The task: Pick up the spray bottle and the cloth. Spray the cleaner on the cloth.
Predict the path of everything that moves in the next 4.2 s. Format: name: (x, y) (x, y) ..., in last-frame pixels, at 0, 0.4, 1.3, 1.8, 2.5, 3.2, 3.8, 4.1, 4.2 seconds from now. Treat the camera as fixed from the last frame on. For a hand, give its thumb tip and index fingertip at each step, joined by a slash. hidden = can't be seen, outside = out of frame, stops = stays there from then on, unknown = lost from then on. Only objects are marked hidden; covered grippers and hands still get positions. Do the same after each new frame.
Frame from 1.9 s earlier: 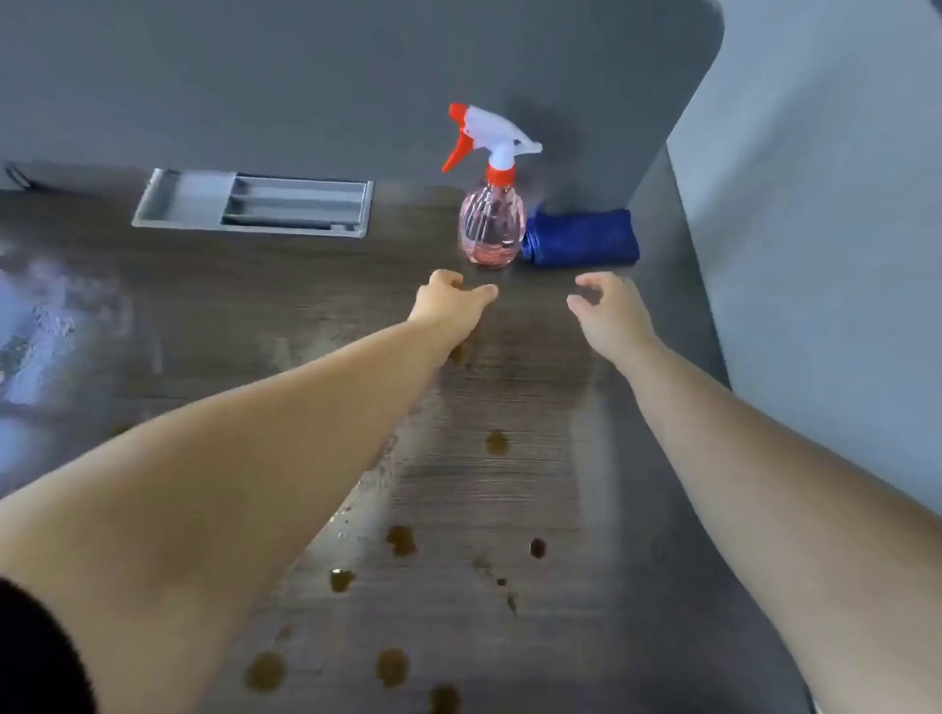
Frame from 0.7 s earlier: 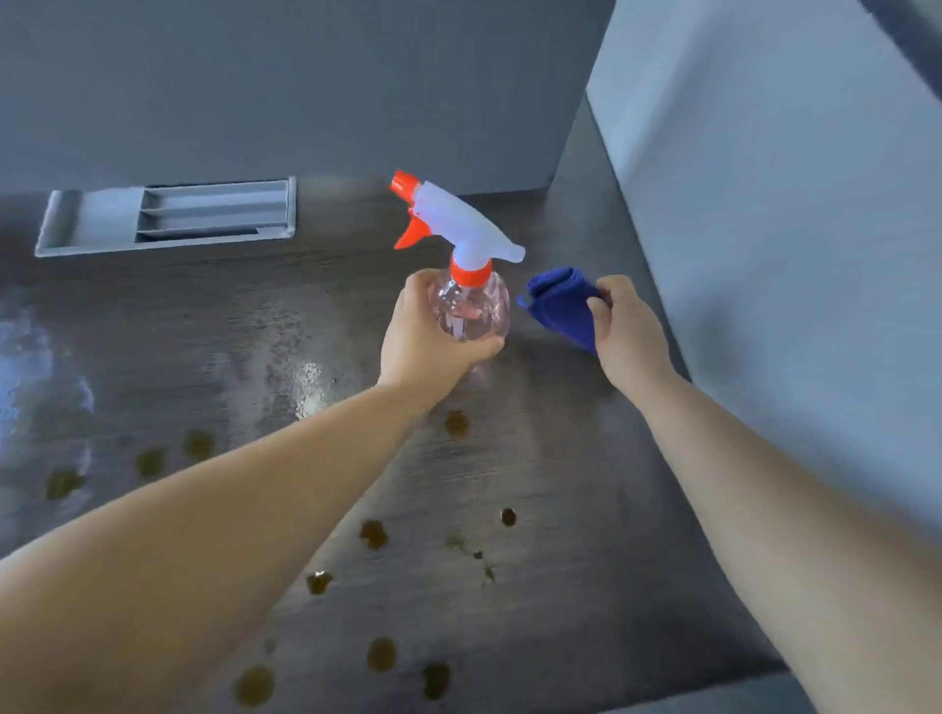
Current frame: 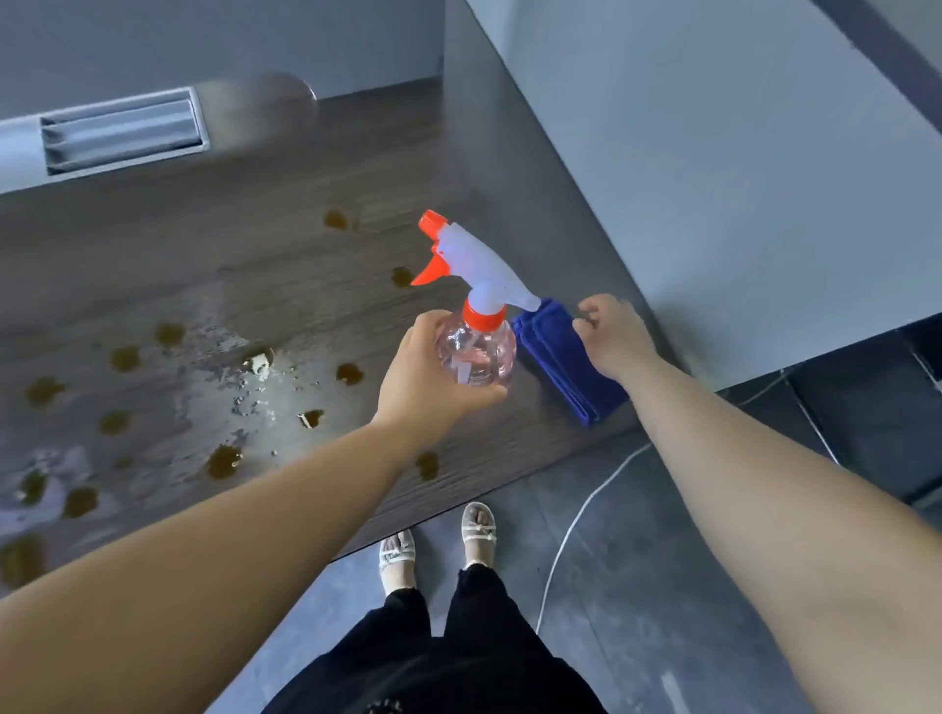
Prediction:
pink spray bottle with white and orange trigger head: (480, 334) (520, 338) (678, 476) (674, 441) (683, 452) (725, 488) (675, 426) (669, 416) (679, 424)
left hand: (507, 388)/(461, 317) (547, 395)/(497, 328) (537, 439)/(517, 365) (539, 444)/(539, 334) (538, 440)/(562, 358) (556, 447)/(581, 388) stops
right hand: (581, 319)/(582, 309) (560, 352)/(550, 328) (604, 408)/(595, 395) (602, 381)/(588, 370) (609, 386)/(589, 359) (637, 424)/(616, 406) (603, 364)/(598, 367) (598, 360)/(580, 337) (608, 368)/(587, 336)

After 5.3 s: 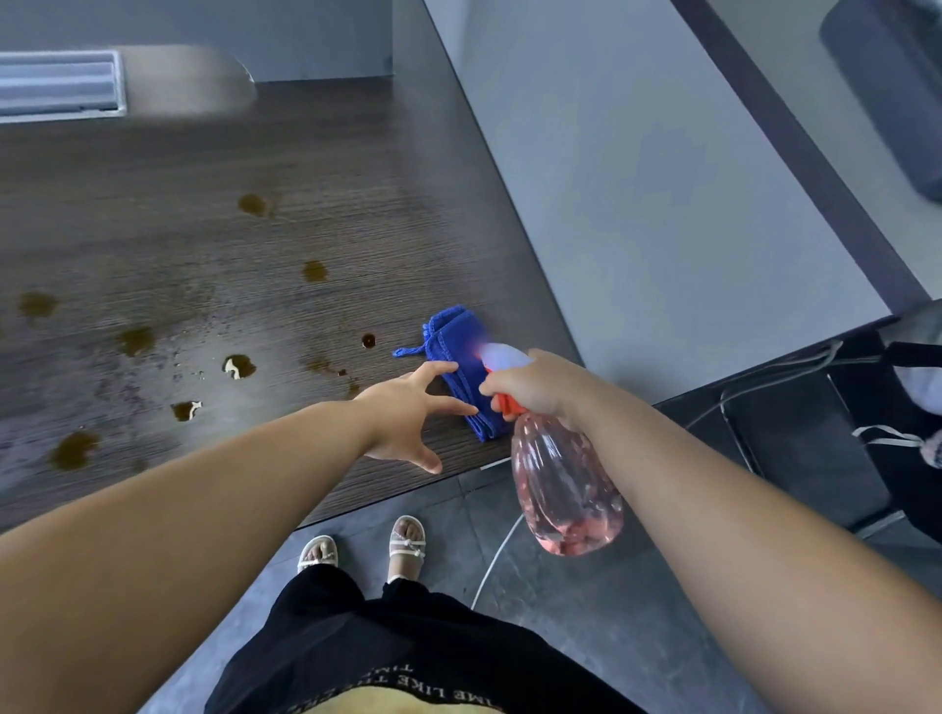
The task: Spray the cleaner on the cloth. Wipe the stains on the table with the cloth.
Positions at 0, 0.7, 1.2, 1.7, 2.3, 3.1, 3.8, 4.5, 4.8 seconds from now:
pink spray bottle with white and orange trigger head: (553, 452) (569, 497) (590, 513) (563, 464) (557, 341) (531, 245) (538, 238) stops
folded blue cloth: (465, 368) (465, 368) (465, 368) (465, 368) (465, 368) (465, 368) (499, 350) (436, 389) (392, 346)
left hand: (440, 469)/(478, 405) (439, 469)/(479, 405) (438, 470)/(481, 405) (442, 466)/(480, 404) (447, 454)/(476, 403) (449, 439)/(477, 402) (378, 372)/(391, 356) (274, 428)/(277, 387) (293, 458)/(282, 393)
right hand: (481, 384)/(476, 359) (496, 436)/(498, 429) (520, 435)/(509, 411) (491, 391)/(495, 379) (530, 280)/(536, 262) (488, 266)/(544, 236) (509, 350)/(505, 333) (423, 419)/(440, 381) (377, 369)/(383, 325)

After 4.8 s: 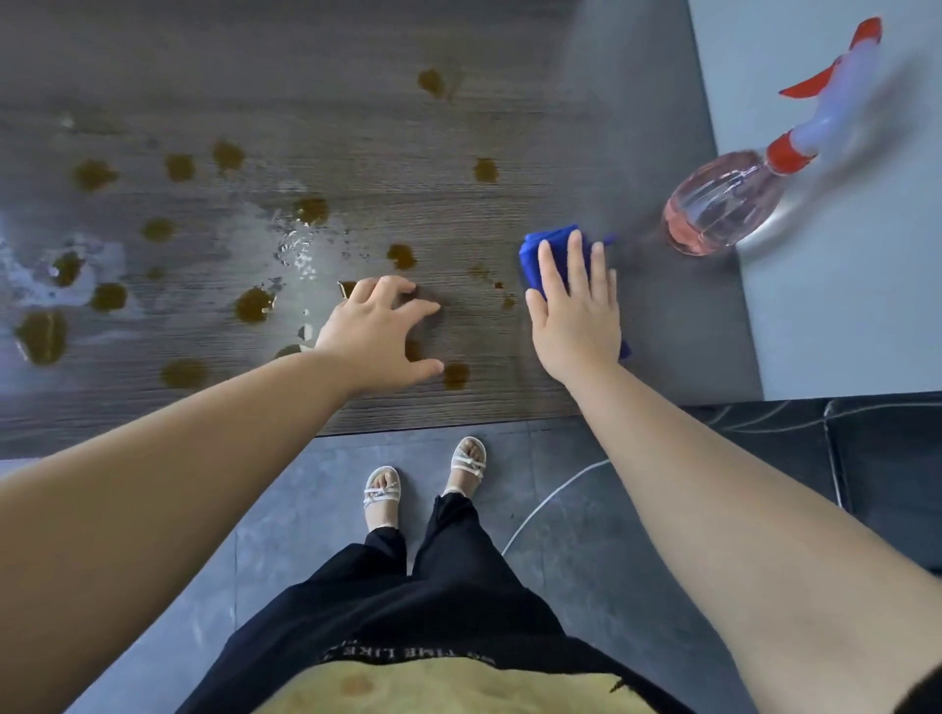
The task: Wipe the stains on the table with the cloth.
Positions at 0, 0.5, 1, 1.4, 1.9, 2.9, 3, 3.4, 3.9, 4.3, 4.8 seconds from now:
folded blue cloth: (559, 268) (528, 285) (524, 305) (502, 297) (540, 294) (509, 303) (441, 327) (424, 304) (414, 317) (452, 260) (399, 248)
left hand: (446, 360)/(440, 294) (438, 420)/(438, 295) (438, 419)/(441, 295) (434, 417)/(441, 296) (434, 419)/(443, 295) (371, 403)/(332, 286) (365, 409)/(323, 295) stops
right hand: (533, 290)/(546, 245) (509, 318)/(514, 276) (514, 344)/(509, 306) (487, 336)/(485, 296) (512, 329)/(523, 288) (474, 325)/(500, 279) (419, 364)/(430, 315) (396, 333)/(415, 289) (391, 356)/(411, 312) (423, 284)/(443, 233) (376, 280)/(391, 227)

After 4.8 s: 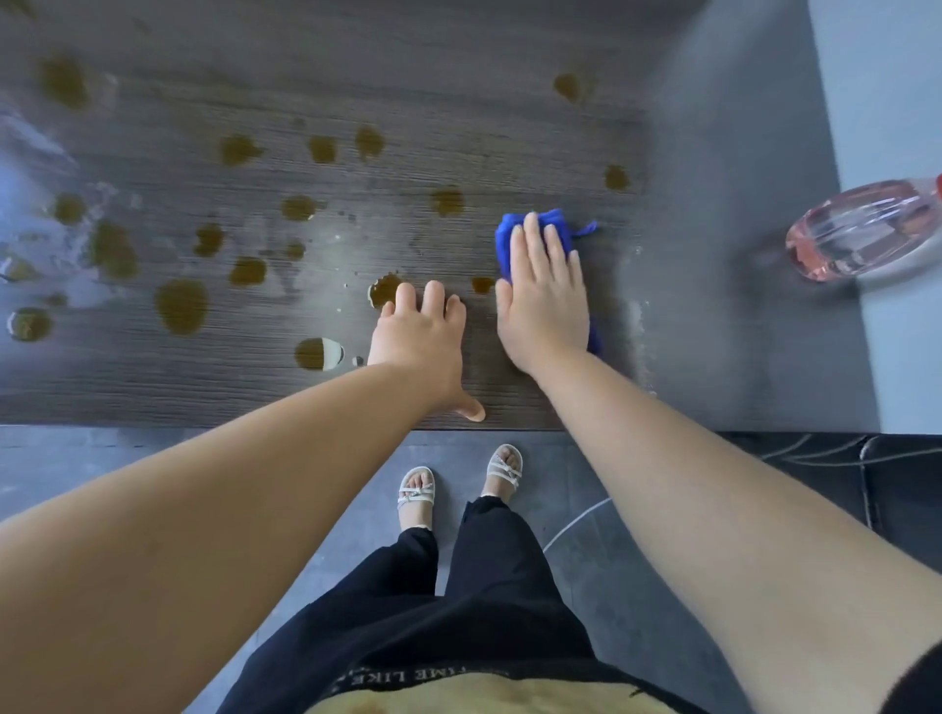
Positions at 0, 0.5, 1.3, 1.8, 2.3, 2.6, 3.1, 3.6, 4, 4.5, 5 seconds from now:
folded blue cloth: (536, 247) (519, 272) (664, 216) (646, 162) (611, 141) (634, 144) (642, 117) (632, 68) (538, 118) stops
left hand: (488, 407)/(455, 290) (489, 406)/(455, 287) (535, 299)/(510, 198) (521, 272)/(486, 159) (520, 273)/(483, 163) (520, 272)/(482, 164) (497, 209)/(459, 102) (494, 214)/(457, 114) (492, 212)/(455, 110) stops
right hand: (506, 277)/(525, 226) (494, 310)/(504, 255) (627, 231)/(662, 191) (608, 182)/(638, 139) (575, 169)/(597, 120) (615, 183)/(610, 146) (619, 150)/(622, 111) (609, 99)/(617, 61) (538, 158)/(516, 127) stops

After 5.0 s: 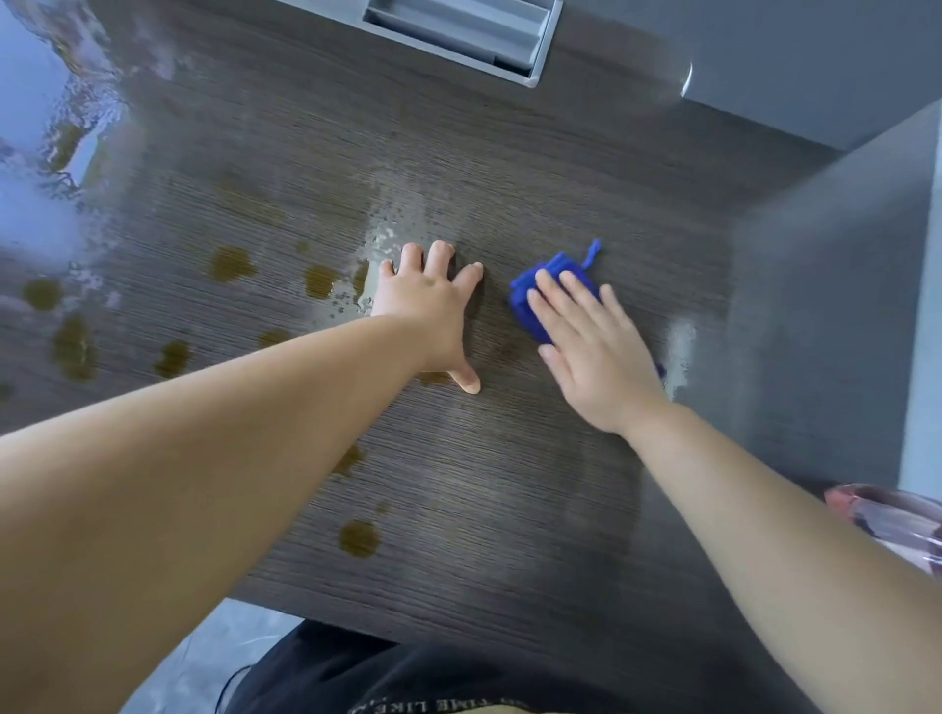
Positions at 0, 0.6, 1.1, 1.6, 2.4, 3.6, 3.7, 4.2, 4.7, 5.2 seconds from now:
folded blue cloth: (559, 296) (614, 277) (568, 291) (566, 318) (462, 397) (516, 492) (413, 496) (346, 488) (411, 472) (367, 473)
left hand: (482, 389)/(477, 256) (476, 389)/(449, 271) (415, 422)/(377, 297) (407, 420)/(377, 297) (352, 438)/(346, 331) (259, 600)/(286, 424) (258, 600)/(287, 426) (253, 590)/(293, 424) stops
right hand: (545, 342)/(538, 294) (583, 312)/(591, 263) (532, 320)/(551, 269) (529, 343)/(554, 296) (446, 445)/(447, 388) (464, 497)/(510, 454) (366, 533)/(398, 470) (300, 527)/(332, 466) (362, 484)/(410, 440) (316, 498)/(359, 444)

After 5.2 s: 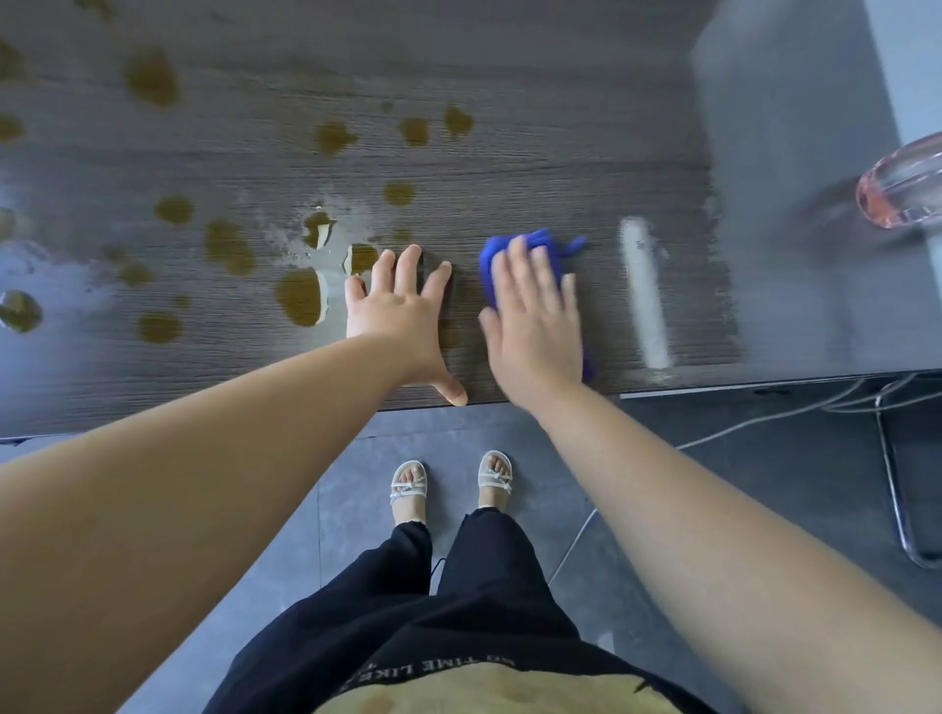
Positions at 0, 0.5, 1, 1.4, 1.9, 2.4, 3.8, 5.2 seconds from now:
folded blue cloth: (523, 271) (487, 297) (433, 316) (463, 276) (471, 230) (479, 220) (407, 226) (498, 178)
left hand: (467, 398)/(445, 254) (455, 391)/(432, 254) (398, 399)/(351, 270) (400, 400)/(352, 273) (400, 400)/(352, 271) (399, 393)/(352, 264) (330, 395)/(257, 290) (394, 285)/(325, 192)
right hand: (487, 309)/(503, 256) (458, 343)/(464, 289) (410, 373)/(405, 321) (428, 314)/(442, 258) (435, 258)/(455, 202) (436, 250)/(460, 198) (367, 262)/(381, 204) (482, 221)/(478, 179)

